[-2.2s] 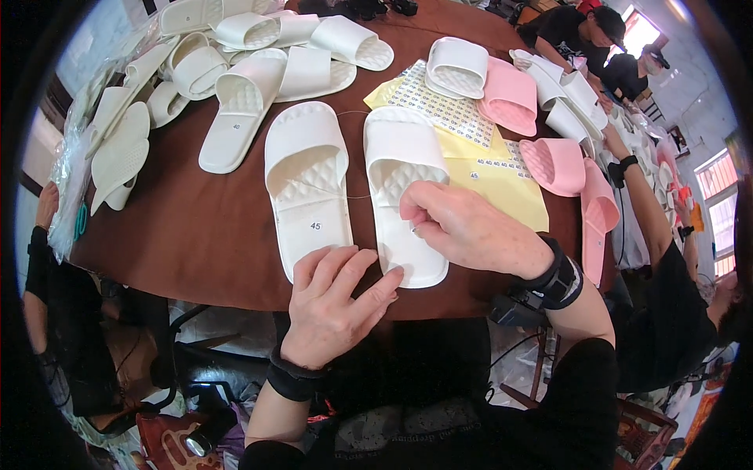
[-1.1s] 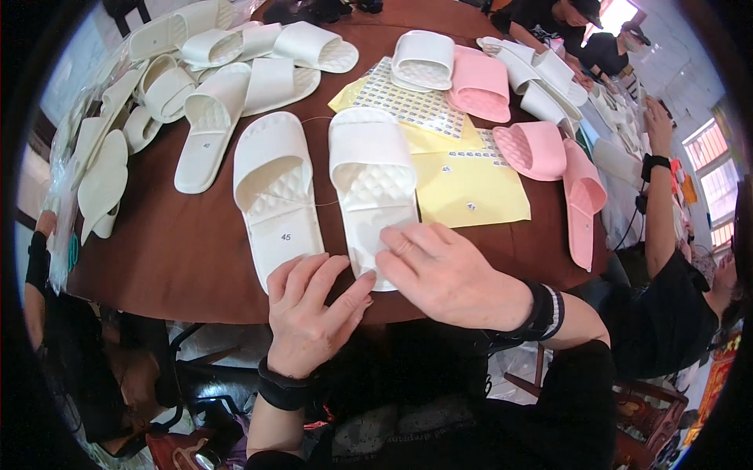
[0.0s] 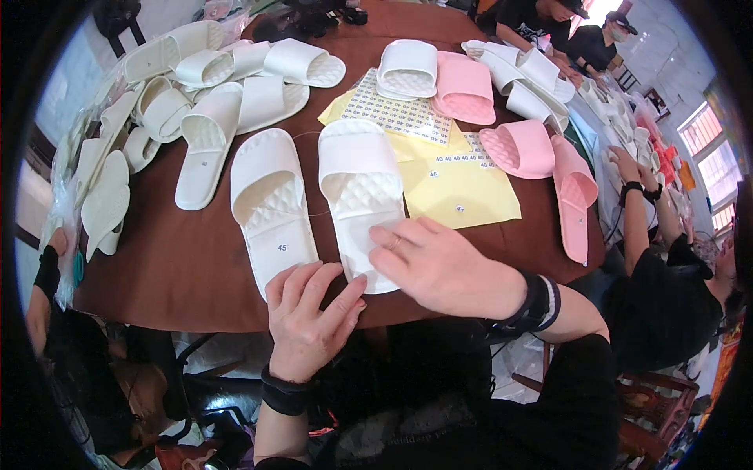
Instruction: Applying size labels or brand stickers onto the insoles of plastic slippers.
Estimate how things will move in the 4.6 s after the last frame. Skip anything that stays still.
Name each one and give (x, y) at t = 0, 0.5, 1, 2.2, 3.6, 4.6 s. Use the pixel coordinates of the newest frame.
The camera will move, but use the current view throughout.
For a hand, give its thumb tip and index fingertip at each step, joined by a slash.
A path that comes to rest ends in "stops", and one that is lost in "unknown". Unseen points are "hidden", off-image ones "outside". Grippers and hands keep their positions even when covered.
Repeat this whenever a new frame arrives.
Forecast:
white slipper labelled 40: (362, 202) (361, 205) (391, 121) (558, 62) hidden hidden
white slipper with size sticker: (208, 143) (208, 143) (208, 143) (206, 128) outside (489, 15)
white slide slipper: (269, 102) (269, 102) (269, 102) (269, 102) (309, 37) outside
white slide slipper: (304, 63) (304, 63) (304, 63) (304, 63) outside hidden
round size 40 sticker: hidden (375, 238) (383, 155) hidden hidden hidden
left hand: (351, 304)/(358, 280) (352, 303)/(355, 281) (246, 303)/(243, 287) (214, 176)/(190, 149) (419, 37)/(390, 14) (180, 101)/(159, 123)
right hand: (394, 271)/(390, 256) (377, 187)/(362, 133) (410, 86)/(416, 46) (397, 156)/(381, 114) outside (372, 71)/(364, 56)

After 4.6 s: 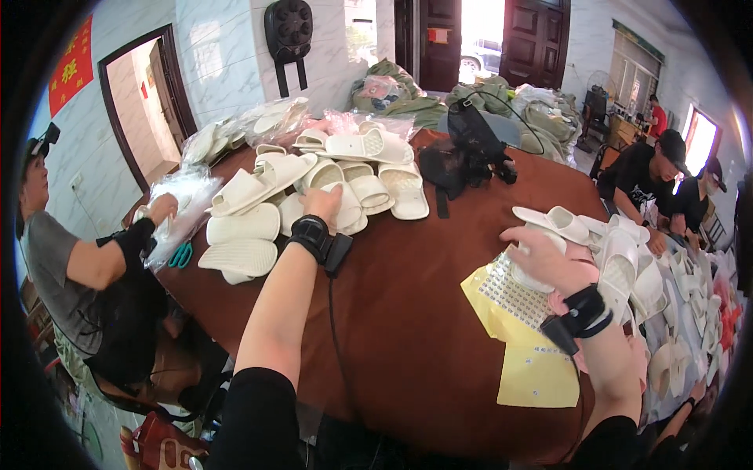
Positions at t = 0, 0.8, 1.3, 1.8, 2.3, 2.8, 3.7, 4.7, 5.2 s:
nested pair of white slippers: (328, 194) (413, 264) (499, 240) (505, 238) (544, 248) (544, 248) (539, 244) stops
white quilted slipper: (360, 180) (360, 180) (360, 180) (360, 180) (360, 180) (366, 178) (406, 266) (430, 313) (428, 309)
white quilted slipper with worn label: (371, 194) (371, 194) (371, 194) (371, 194) (371, 194) (382, 192) (408, 304) (418, 369) (416, 362)
left hand: (342, 188)/(315, 192) (419, 265)/(410, 228) (465, 246)/(468, 244) (480, 297)/(485, 285) (477, 285)/(478, 275) (388, 224)/(385, 188) (375, 332)/(408, 301) outside/(301, 465) outside
right hand: (514, 252)/(511, 234) (458, 254)/(457, 237) (508, 221)/(508, 211) (519, 219)/(522, 212) (557, 230)/(562, 221) (551, 216)/(556, 201) (456, 258)/(453, 241) (423, 341)/(420, 314) (418, 343)/(421, 314)

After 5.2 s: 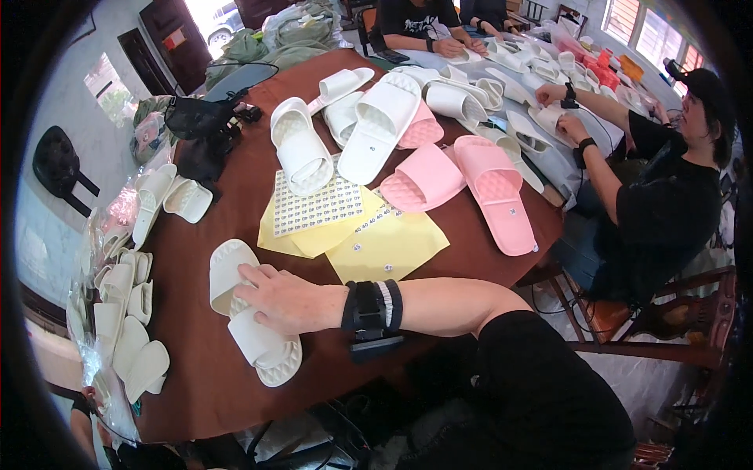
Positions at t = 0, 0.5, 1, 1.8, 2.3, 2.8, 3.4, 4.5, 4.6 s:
white quilted slipper: (240, 288) (240, 288) (240, 288) (240, 288) (240, 292) (244, 295) (257, 274) (270, 293) (270, 293)
white quilted slipper with worn label: (264, 337) (264, 337) (264, 337) (264, 337) (272, 333) (272, 340) (277, 370) (251, 338) (251, 338)
round size 40 sticker: hidden hidden hidden hidden hidden hidden (279, 280) (292, 298) (292, 298)
left hand: outside outside outside outside (263, 385)/(271, 365) (271, 385)/(259, 357) (211, 356)/(214, 332) (324, 381)/(314, 365) (324, 381)/(313, 365)
right hand: (264, 316)/(244, 294) (265, 305)/(251, 278) (266, 308)/(263, 296) (270, 304)/(260, 290) (266, 302)/(257, 278) (266, 298)/(253, 283) (277, 248)/(256, 236) (306, 279)/(299, 283) (305, 279)/(299, 284)

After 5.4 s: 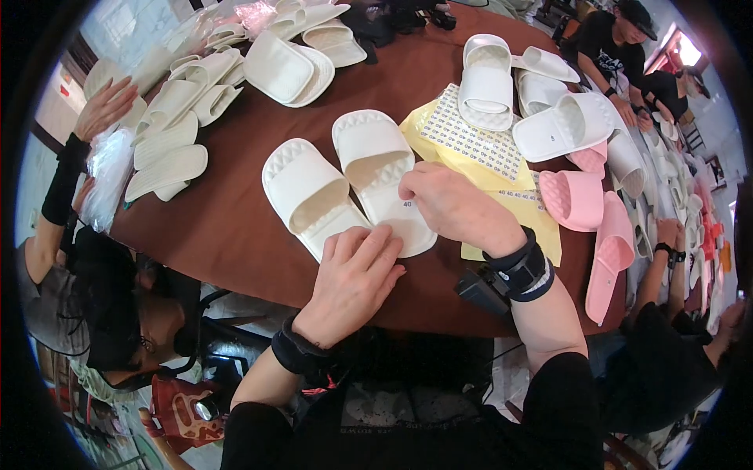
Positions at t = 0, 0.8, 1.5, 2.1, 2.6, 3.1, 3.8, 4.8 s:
left hand: (392, 273)/(398, 243) (389, 278)/(397, 250) (398, 289)/(404, 263) stops

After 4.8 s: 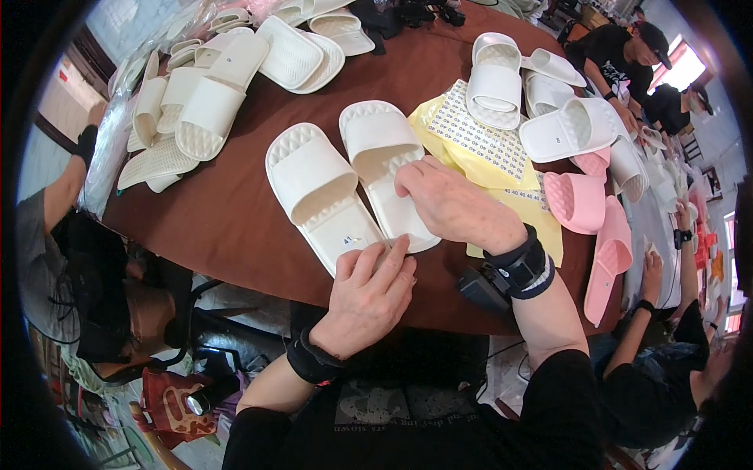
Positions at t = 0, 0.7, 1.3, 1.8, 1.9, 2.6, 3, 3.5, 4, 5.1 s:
round size 40 sticker: hidden (463, 161) (476, 215) hidden hidden hidden (488, 226) stops
right hand: (420, 196)/(408, 190) (465, 157)/(464, 144) (487, 221)/(478, 215) (511, 220)/(509, 214) (512, 219)/(510, 213) (488, 219)/(492, 211) (487, 225)/(491, 214) (492, 214)/(491, 204) (502, 199)/(500, 190) (509, 197)/(511, 192)

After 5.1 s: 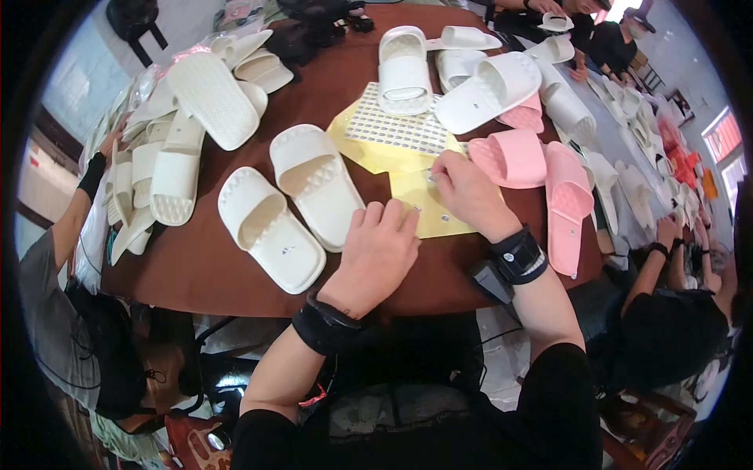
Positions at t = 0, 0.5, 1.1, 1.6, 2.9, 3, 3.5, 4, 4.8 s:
left hand: (413, 242)/(418, 214) (410, 244)/(414, 218) (414, 249)/(416, 224) (411, 249)/(414, 221) (411, 246)/(414, 218) (412, 247)/(415, 218) (412, 247)/(414, 219) (407, 260)/(409, 230) (345, 259)/(335, 228)
right hand: (444, 176)/(445, 171) (441, 174)/(443, 171) (445, 180)/(443, 176) (444, 178)/(438, 175) (447, 180)/(439, 176) (448, 179)/(441, 176) (453, 216)/(456, 212) (446, 204)/(448, 201) (347, 197)/(348, 194)

